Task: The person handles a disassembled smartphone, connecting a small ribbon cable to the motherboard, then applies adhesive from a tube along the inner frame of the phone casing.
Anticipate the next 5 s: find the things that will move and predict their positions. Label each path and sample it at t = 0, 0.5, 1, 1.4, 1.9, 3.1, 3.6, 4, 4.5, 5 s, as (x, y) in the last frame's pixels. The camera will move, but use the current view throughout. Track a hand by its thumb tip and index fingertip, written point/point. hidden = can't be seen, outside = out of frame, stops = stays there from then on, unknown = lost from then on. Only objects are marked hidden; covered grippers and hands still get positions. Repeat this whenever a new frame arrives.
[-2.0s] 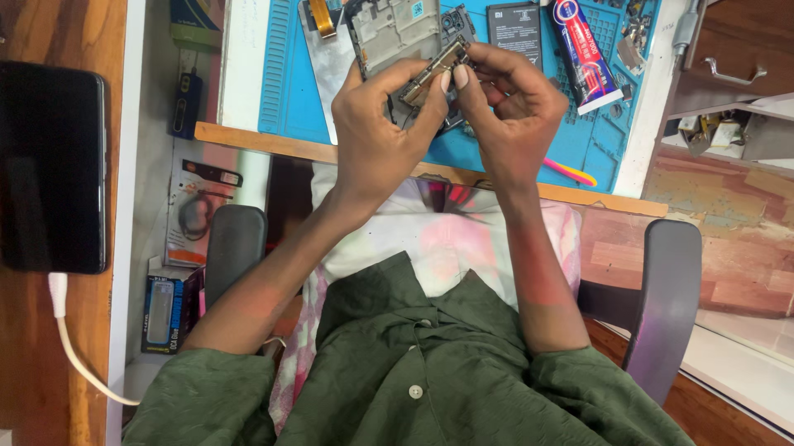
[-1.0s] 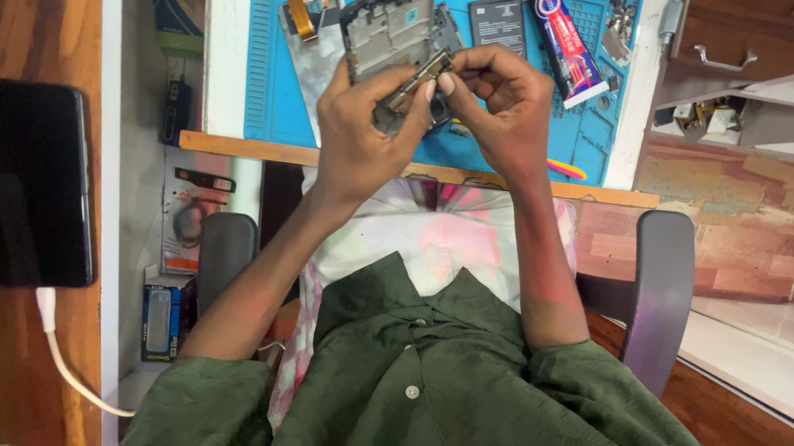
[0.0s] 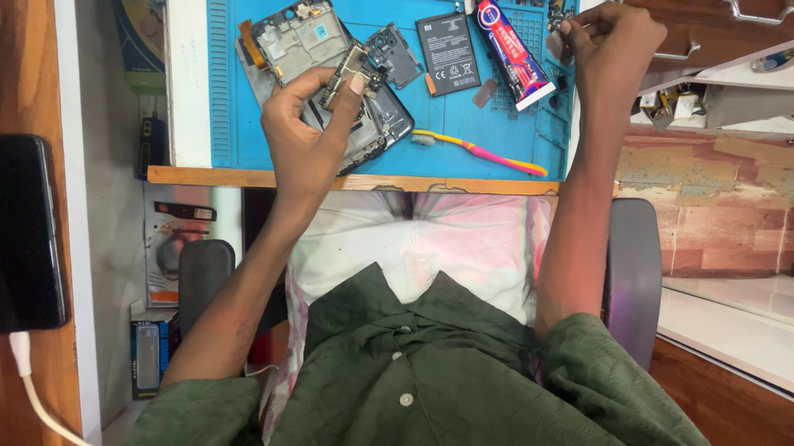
right hand: (570, 25)/(577, 20) (594, 10)/(597, 10) (556, 52)/(571, 40) (575, 61)/(561, 42) (576, 34)/(580, 15) (571, 18)/(594, 3) (575, 9)/outside outside/(592, 3) (596, 14)/outside (578, 2)/outside

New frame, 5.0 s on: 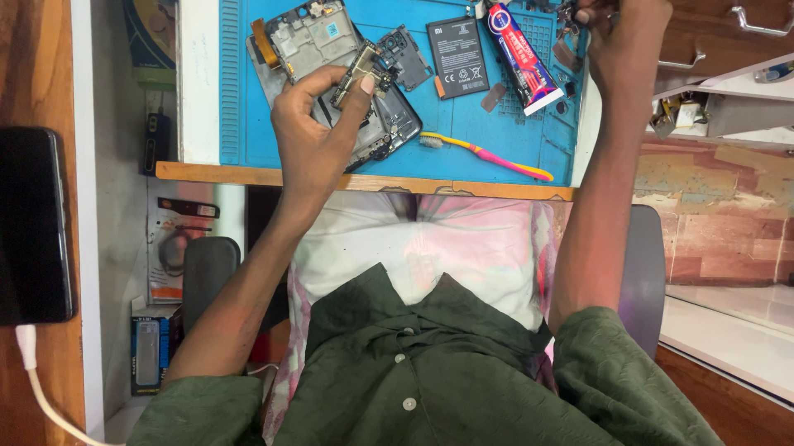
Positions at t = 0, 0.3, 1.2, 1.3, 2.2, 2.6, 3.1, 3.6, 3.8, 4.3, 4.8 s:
phone motherboard: (361, 73) (359, 74) (366, 94) (369, 98) (372, 104) stops
grey phone inner frame: (328, 56) (325, 58) (329, 73) (332, 75) (342, 78) (343, 76) (347, 79) (347, 78) (344, 79) (343, 76) (337, 71)
small black camera module: hidden hidden (449, 71) (430, 76) (404, 96) stops
left hand: (367, 84)/(365, 86) (366, 83)/(363, 87) (372, 99)/(372, 106) (375, 104)/(380, 115) (385, 111)/(382, 112) (387, 113)/(379, 113) (388, 115)/(384, 114) (389, 116)/(380, 112) (388, 115)/(382, 110) (387, 117)/(380, 114) (385, 118)/(375, 116)
right hand: (589, 7)/(590, 1) (607, 3)/(615, 4) (458, 74)/(452, 49) (439, 79)/(434, 43) (409, 102)/(416, 80) (410, 103)/(416, 85) (409, 106)/(414, 89) (407, 106)/(410, 91) (407, 104)/(410, 89) (405, 108)/(408, 91) (395, 114)/(405, 72)

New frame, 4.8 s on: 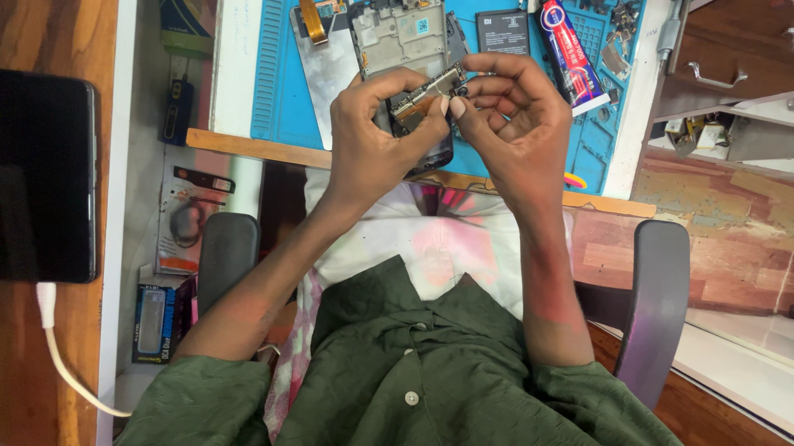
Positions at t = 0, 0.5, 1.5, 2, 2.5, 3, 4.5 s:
phone motherboard: (428, 97) (439, 95) (456, 92) (449, 88) (462, 98) (457, 97) (452, 92)
grey phone inner frame: (401, 52) (420, 51) (423, 55) (405, 50) (418, 58) (416, 63) (408, 60)
small black camera module: (460, 90) (471, 88) (476, 88) (470, 79) (480, 90) (475, 86) (468, 81)
left hand: (444, 108)/(432, 104) (450, 108)/(448, 86) (451, 103)/(443, 103) (442, 89)/(440, 101) (452, 97)/(446, 107) (449, 93)/(445, 104) (446, 87)/(438, 102)
right hand: (453, 105)/(471, 62) (463, 104)/(481, 55) (462, 97)/(469, 51) (469, 102)/(481, 46) (486, 102)/(486, 66) (652, 19)/(665, 12) (673, 8)/(670, 7)

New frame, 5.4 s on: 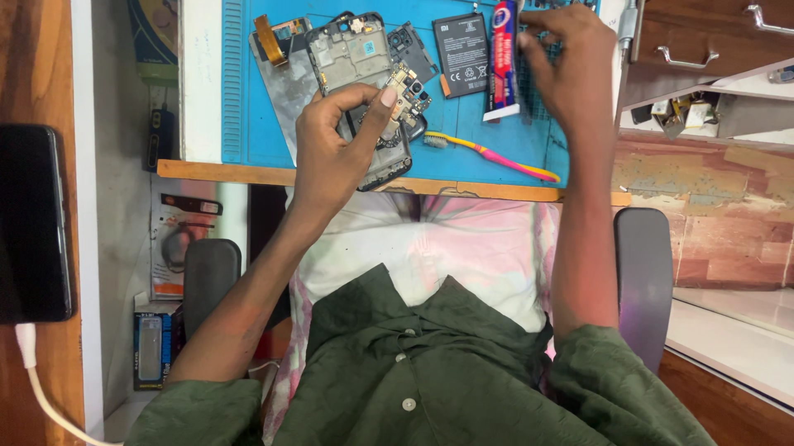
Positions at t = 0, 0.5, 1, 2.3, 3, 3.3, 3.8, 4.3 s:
phone motherboard: (403, 99) (403, 100) (399, 101) (379, 98) (374, 95) (376, 100) stops
grey phone inner frame: (355, 72) (355, 72) (352, 71) (343, 63) (338, 64) (344, 62) stops
red and blue adhesive tube: (502, 59) (493, 60) (492, 46) stops
left hand: (393, 95)/(388, 114) (392, 96)/(391, 112) (390, 94)/(388, 109) (383, 94)/(377, 101) (379, 88)/(375, 107) (392, 97)/(383, 100) (392, 99)/(387, 97) (392, 99)/(389, 104)
right hand: (526, 42)/(526, 19) (528, 30)/(527, 11) (452, 123)/(452, 107) (452, 88)/(453, 90) (441, 127)/(448, 111) (452, 112)/(461, 101) (432, 100)/(435, 83) (421, 98)/(429, 56)

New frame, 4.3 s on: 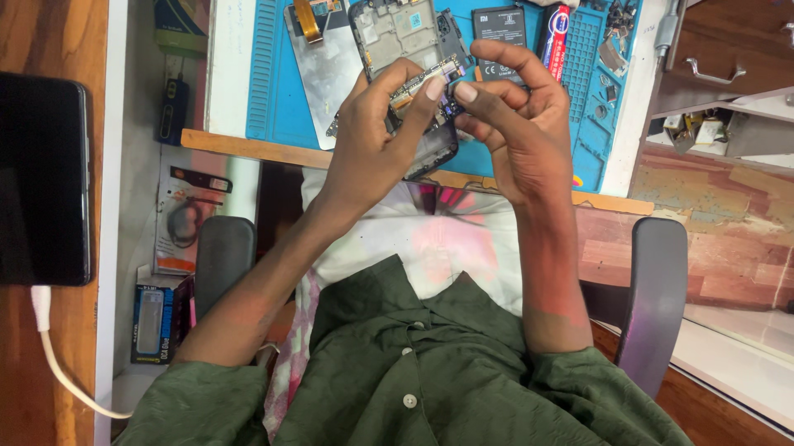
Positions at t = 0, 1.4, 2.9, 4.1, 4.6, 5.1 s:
phone motherboard: (426, 90) (427, 98) (429, 98) (449, 93) (455, 94) (464, 93)
grey phone inner frame: (398, 47) (405, 49) (407, 49) (417, 48) (422, 52) (426, 52)
left hand: (440, 89)/(434, 94) (439, 111)/(428, 86) (442, 110)/(434, 86) (448, 117)/(441, 91) (449, 123)/(451, 95) (447, 124)/(453, 93)
right hand: (468, 91)/(480, 47) (455, 106)/(481, 37) (463, 104)/(487, 40) (460, 109)/(490, 47) (461, 108)/(489, 46) (466, 112)/(519, 32)

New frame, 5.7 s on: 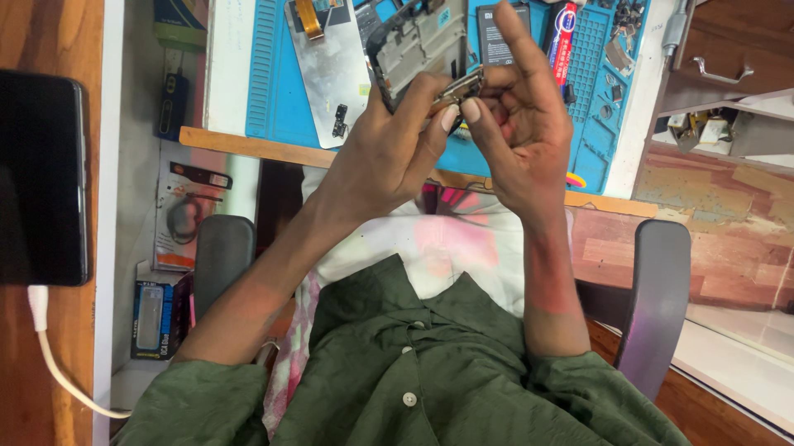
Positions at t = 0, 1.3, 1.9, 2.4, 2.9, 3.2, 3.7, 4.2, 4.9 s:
phone motherboard: (458, 90) (455, 90) (454, 89) (446, 86) (405, 65) (411, 70) (410, 73) (412, 71) (433, 84)
grey phone inner frame: (419, 47) (421, 46) (422, 43) (416, 42) (380, 30) (384, 30) (383, 33) (386, 34) (407, 40)
tiny round-lens camera module: hidden hidden hidden hidden (519, 119) (519, 119) (519, 120) (519, 120) (474, 75)
left hand: (449, 119)/(451, 90) (447, 120)/(444, 93) (448, 115)/(446, 85) (446, 109)/(437, 84) (422, 75)/(412, 65) (427, 80)/(412, 58) (428, 83)/(413, 70) (428, 82)/(418, 74) (451, 100)/(436, 77)
right hand: (465, 101)/(515, 14) (458, 111)/(501, 25) (459, 107)/(499, 31) (456, 102)/(494, 25) (645, 37)/(657, 18) (620, 48)/(626, 26) (520, 121)/(522, 106) (510, 118)/(521, 107) (473, 89)/(538, 13)

